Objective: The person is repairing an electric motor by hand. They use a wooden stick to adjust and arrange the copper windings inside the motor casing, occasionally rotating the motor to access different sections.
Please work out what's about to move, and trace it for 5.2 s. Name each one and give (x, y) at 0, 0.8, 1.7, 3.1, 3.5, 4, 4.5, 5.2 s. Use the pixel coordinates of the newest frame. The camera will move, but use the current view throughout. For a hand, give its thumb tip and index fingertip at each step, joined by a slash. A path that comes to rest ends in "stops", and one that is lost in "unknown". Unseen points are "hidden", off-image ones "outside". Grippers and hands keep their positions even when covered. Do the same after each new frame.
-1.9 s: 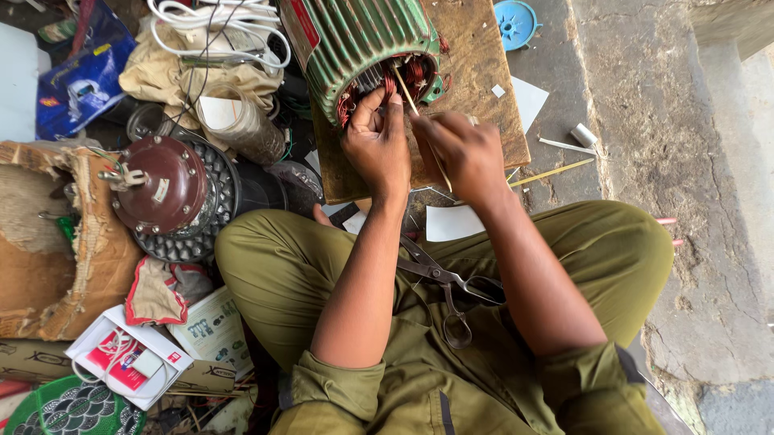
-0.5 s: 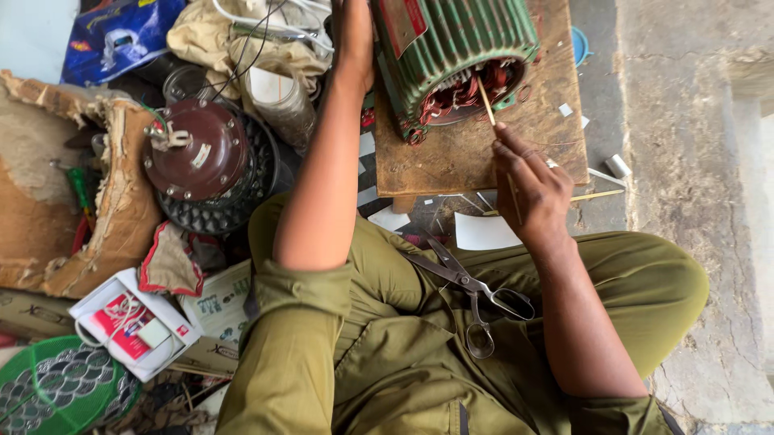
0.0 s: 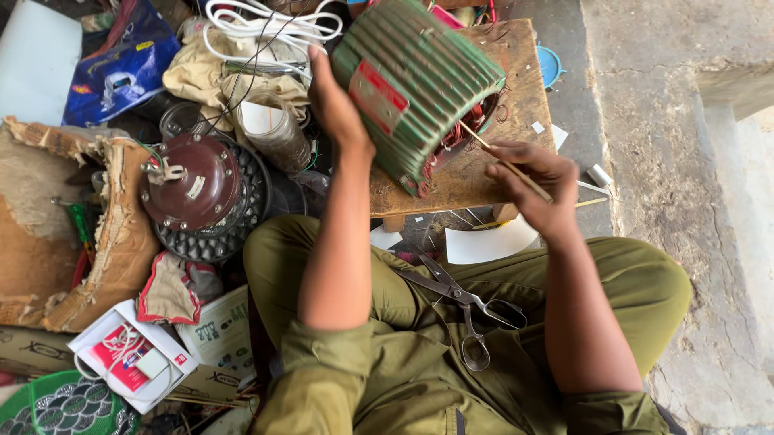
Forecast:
green ribbed electric motor casing with copper windings: (417, 91) (463, 126) (525, 127) (456, 122) (446, 117) (463, 124) (431, 125) (407, 133)
thin wooden stick: (507, 163) (596, 100) hidden hidden (628, 295) (504, 242) (507, 238) (513, 233)
left hand: (307, 50)/(334, 32) (358, 156)/(375, 141) (410, 140)/(403, 116) (408, 119)/(413, 114) (407, 113)/(411, 108) (388, 121)/(386, 120) (372, 119)/(371, 102) (353, 105)/(357, 102)
right hand: (493, 169)/(496, 152) (529, 135)/(525, 125) (626, 129)/(627, 126) (739, 198)/(750, 212) (609, 276)/(627, 277) (498, 248)/(506, 230) (520, 123)/(522, 109) (475, 139)/(476, 120)

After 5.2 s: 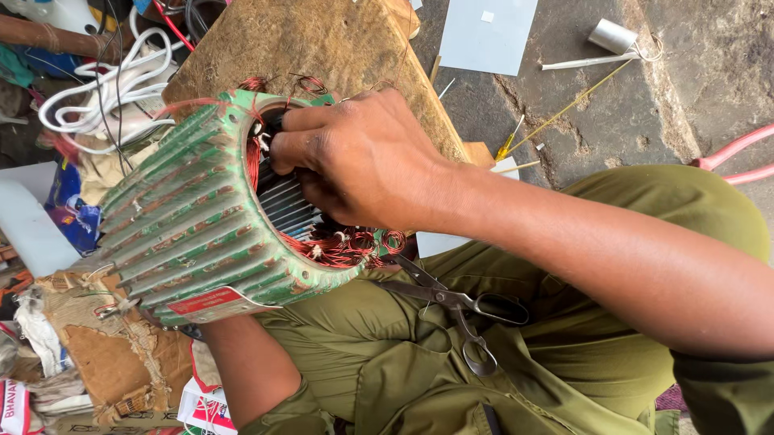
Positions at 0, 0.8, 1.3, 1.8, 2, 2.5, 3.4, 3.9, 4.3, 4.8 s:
green ribbed electric motor casing with copper windings: (236, 211) (232, 211) (233, 210) (233, 210) (232, 209) (230, 208) (314, 141) (303, 149) (288, 155) (265, 177)
left hand: (162, 210)/(189, 175) (171, 221)/(189, 189) (176, 219)/(187, 187) (184, 209)/(188, 178) (185, 210)/(186, 179) (191, 203)/(188, 174) (224, 187)/(192, 162) (234, 166)/(248, 180) (215, 166)/(222, 161) (226, 288)/(137, 285)
right hand: (312, 183)/(290, 165) (308, 170)/(281, 155) (316, 173)/(295, 157) (314, 168)/(288, 150) (296, 158)/(285, 144) (300, 154)/(309, 150) (404, 86)/(412, 74) (363, 111)/(380, 96) (345, 89)/(357, 78) (298, 153)/(256, 80)

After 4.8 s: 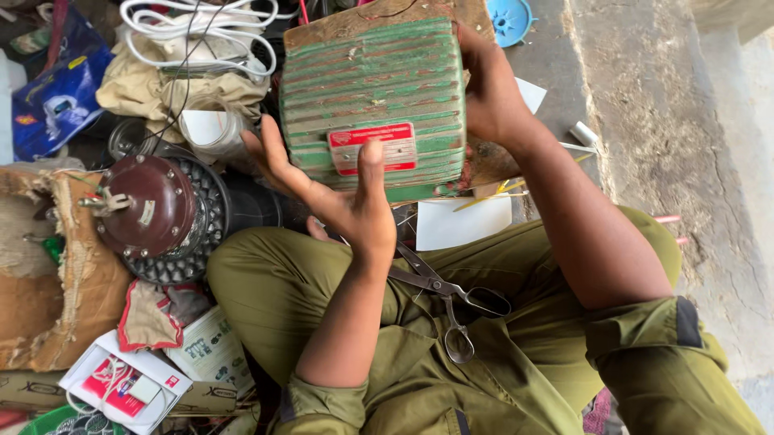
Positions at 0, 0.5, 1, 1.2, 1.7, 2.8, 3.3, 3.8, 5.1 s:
green ribbed electric motor casing with copper windings: (375, 111) (375, 59) (370, 60) (365, 69) (372, 86) (368, 80) (386, 72) (379, 75) (370, 80)
thin wooden stick: (490, 197) (490, 197) hidden hidden hidden hidden (512, 181) (458, 103) (447, 92)
left hand: (367, 151)/(270, 134) (301, 46)/(252, 17) (422, 169)/(382, 101) (434, 167)/(380, 105) (438, 177)/(385, 117) (431, 179)/(387, 110) (431, 170)/(414, 120) (434, 180)/(409, 136) (431, 188)/(409, 102)
right hand: (410, 102)/(417, 40) (410, 99)/(470, 45) (408, 98)/(467, 39) (488, 126)/(520, 83) (476, 210)/(466, 202) (439, 217)/(419, 201) (479, 166)/(432, 130) (469, 142)/(451, 116) (465, 124)/(436, 101)

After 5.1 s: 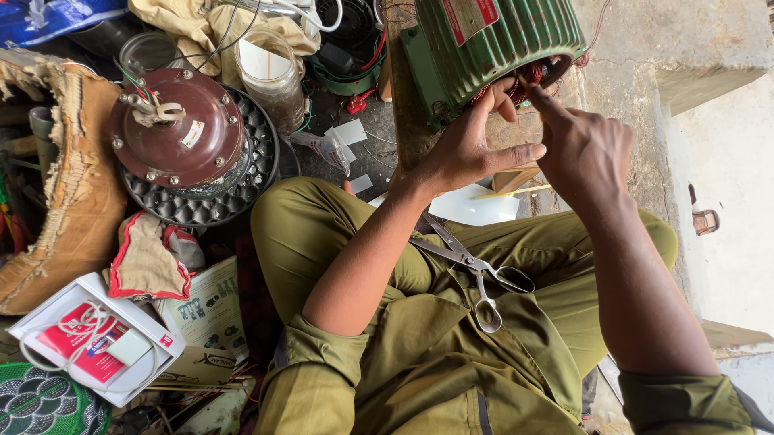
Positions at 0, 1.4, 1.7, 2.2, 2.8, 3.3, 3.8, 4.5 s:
green ribbed electric motor casing with copper windings: (498, 51) (499, 54) (499, 55) (498, 54) (495, 55) (490, 64) (495, 73) (499, 63)
left hand: (538, 155)/(516, 81) (537, 142)/(521, 79) (535, 144)/(511, 120) (540, 160)/(521, 80) (542, 151)/(514, 108) (537, 148)/(506, 123) (530, 151)/(514, 105) (527, 146)/(503, 122)
right hand: (554, 111)/(531, 88) (533, 118)/(523, 76) (537, 119)/(526, 74) (536, 120)/(524, 75) (532, 111)/(525, 63) (560, 160)/(537, 115) (522, 125)/(520, 75) (518, 110)/(520, 66)

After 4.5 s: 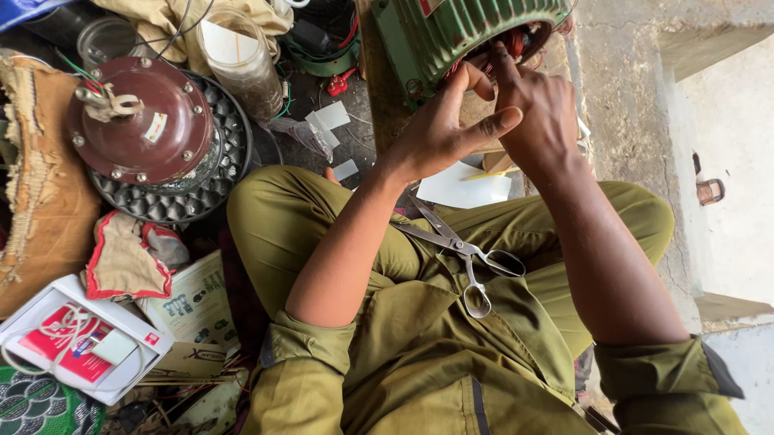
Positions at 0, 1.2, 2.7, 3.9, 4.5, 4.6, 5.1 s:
green ribbed electric motor casing with copper windings: (474, 34) (475, 28) (474, 31) (470, 18) (475, 29) stops
thin wooden stick: hidden (493, 49) (492, 48) (506, 78) (514, 58) (509, 54) (495, 50)
left hand: (506, 125)/(484, 100) (498, 111)/(487, 95) (497, 117)/(484, 59) (504, 69)/(494, 47) (496, 55)/(480, 43) (495, 57)/(480, 43) (493, 58)/(473, 39)
right hand: (502, 85)/(502, 36) (519, 99)/(500, 55) (505, 91)/(498, 40) (522, 126)/(517, 90) (539, 103)/(528, 72) (532, 97)/(522, 67) (537, 90)/(503, 55)

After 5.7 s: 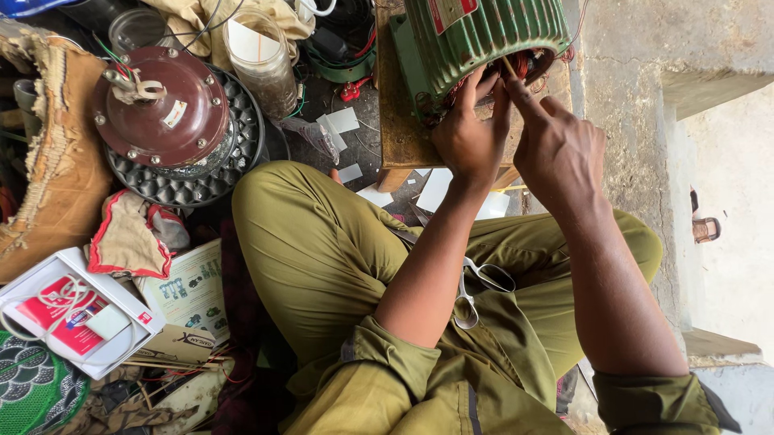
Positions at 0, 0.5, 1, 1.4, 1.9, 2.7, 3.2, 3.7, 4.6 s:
green ribbed electric motor casing with copper windings: (484, 46) (484, 43) (486, 42) (485, 40) (488, 40) (491, 34) (486, 28) stops
left hand: (501, 84)/(482, 64) (505, 79)/(489, 66) (496, 87)/(479, 58) (504, 92)/(482, 57) (509, 97)/(492, 78) (511, 102)/(496, 78) (513, 104)/(497, 87) (516, 102)/(500, 82) (503, 102)/(492, 86)
right hand: (539, 119)/(517, 79) (534, 104)/(510, 66) (540, 110)/(507, 72) (544, 109)/(523, 80) (511, 111)/(514, 72) (525, 104)/(514, 66) (551, 116)/(516, 75) (516, 104)/(520, 63) (514, 106)/(512, 62)

